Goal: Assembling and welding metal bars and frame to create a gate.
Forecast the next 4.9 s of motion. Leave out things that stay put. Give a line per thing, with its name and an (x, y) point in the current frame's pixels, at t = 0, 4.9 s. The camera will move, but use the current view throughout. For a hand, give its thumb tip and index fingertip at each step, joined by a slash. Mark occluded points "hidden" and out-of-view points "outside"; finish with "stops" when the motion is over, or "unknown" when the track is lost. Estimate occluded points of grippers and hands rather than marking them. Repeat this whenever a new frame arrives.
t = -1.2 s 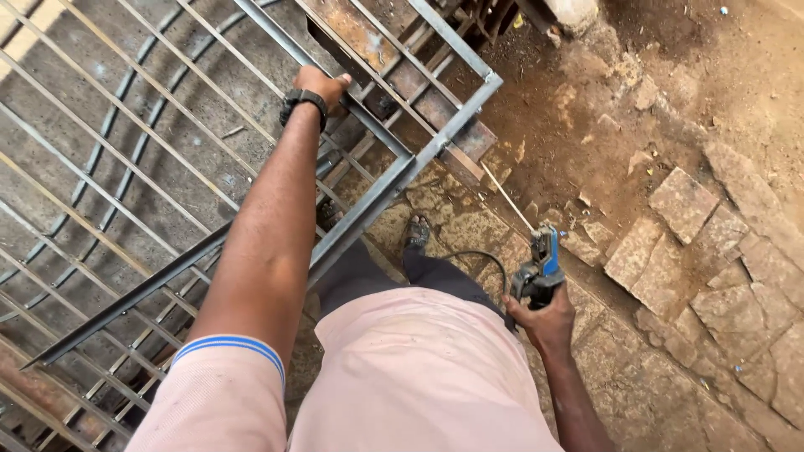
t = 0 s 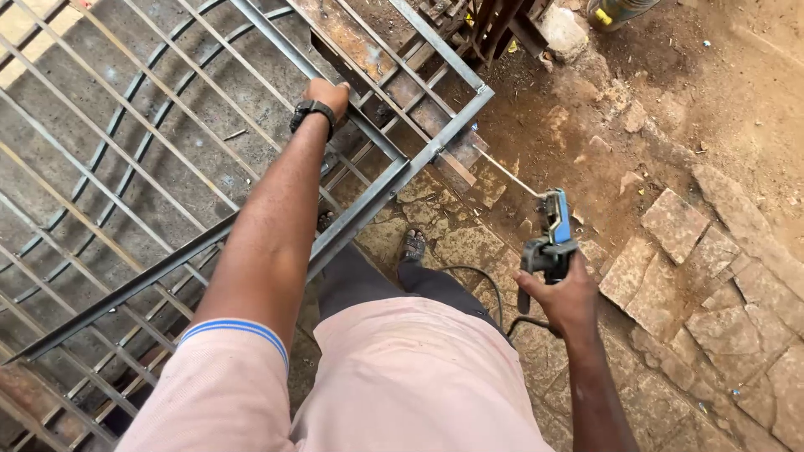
blue and black welding electrode holder: (551, 245) (497, 410)
steel angle bar: (320, 79) (304, 167)
right hand: (517, 279)/(551, 258) (502, 404)/(490, 387)

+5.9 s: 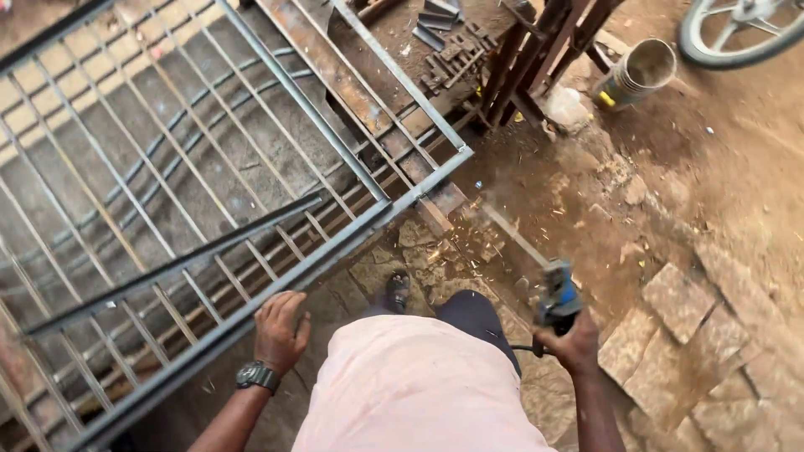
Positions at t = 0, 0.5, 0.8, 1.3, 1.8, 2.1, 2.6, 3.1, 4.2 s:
blue and black welding electrode holder: (557, 301) (564, 231) (558, 224) (553, 229) (552, 234) (555, 234) stops
left hand: (307, 317)/(303, 295) (365, 428)/(342, 409) outside outside outside outside outside outside outside
right hand: (533, 328)/(557, 293) (565, 226)/(554, 227) (557, 220)/(548, 222) (553, 229)/(543, 224) (551, 239)/(542, 231) (557, 239)/(544, 230) (547, 250)/(548, 235) (545, 248)/(540, 237) (555, 240)/(546, 236)

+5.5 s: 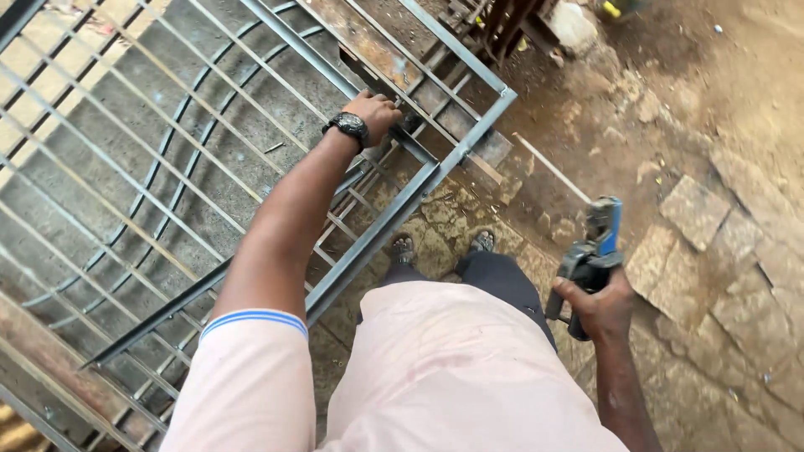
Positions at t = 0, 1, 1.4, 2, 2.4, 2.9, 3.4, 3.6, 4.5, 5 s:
blue and black welding electrode holder: (590, 264) (513, 278) (511, 276) (506, 270) stops
left hand: (379, 121)/(395, 115) (395, 131)/(390, 129) stops
right hand: (563, 278)/(586, 256) (478, 313)/(515, 282) (478, 311)/(514, 281) (475, 306)/(509, 275) (478, 306)/(512, 273) stops

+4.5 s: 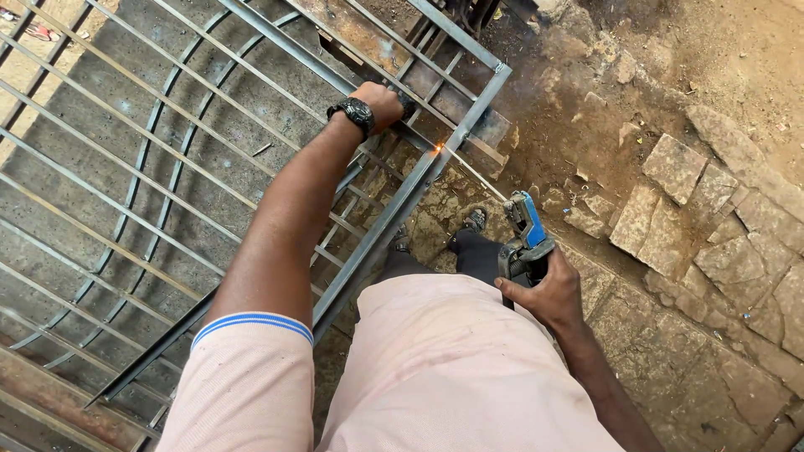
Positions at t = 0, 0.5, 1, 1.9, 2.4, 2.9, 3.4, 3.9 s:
steel angle bar: (324, 72) (322, 68) (287, 60) (317, 75) stops

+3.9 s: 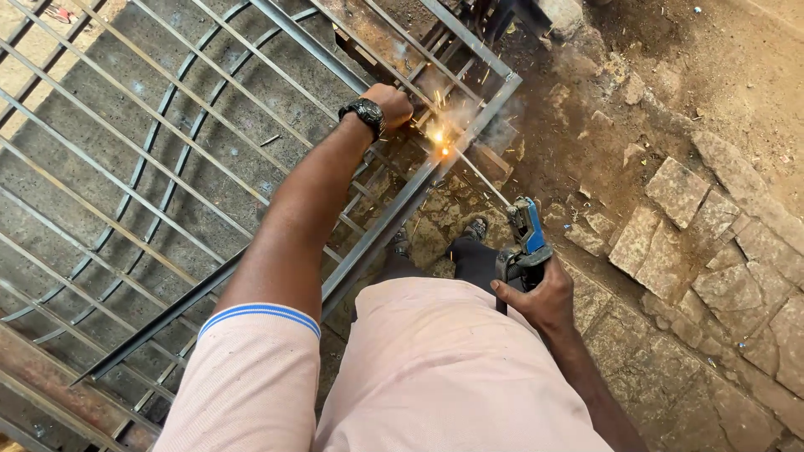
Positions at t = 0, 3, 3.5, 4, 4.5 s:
blue and black welding electrode holder: (524, 246) hidden hidden hidden outside
steel angle bar: (163, 319) outside outside outside outside
steel angle bar: (343, 72) (280, 189) (280, 189) hidden hidden
left hand: (398, 115)/(387, 118) outside (19, 418)/(37, 418) (55, 405)/(58, 404) (67, 400)/(53, 405)

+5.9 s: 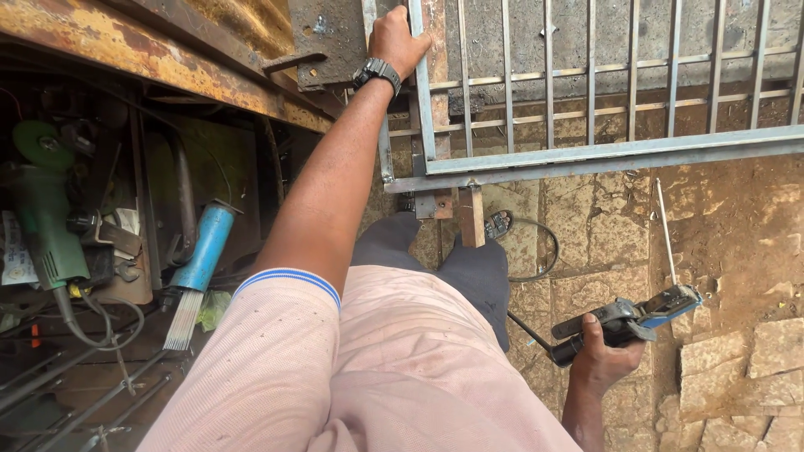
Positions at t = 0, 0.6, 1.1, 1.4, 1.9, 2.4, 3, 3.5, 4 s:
blue and black welding electrode holder: (624, 323) (619, 318) (621, 318) (622, 317) (617, 312) (608, 301) (602, 306) (532, 286) (506, 266)
steel angle bar: (421, 78) (419, 76) (422, 83) (423, 77) outside outside (418, 66) (420, 77) (417, 74)
right hand: (589, 314)/(621, 314) (583, 313)/(620, 308) (583, 313)/(620, 308) (584, 312)/(619, 308) (582, 307)/(617, 298) (574, 300)/(610, 288) (562, 305)/(605, 292) (501, 335)/(534, 289) (477, 315)/(517, 259)

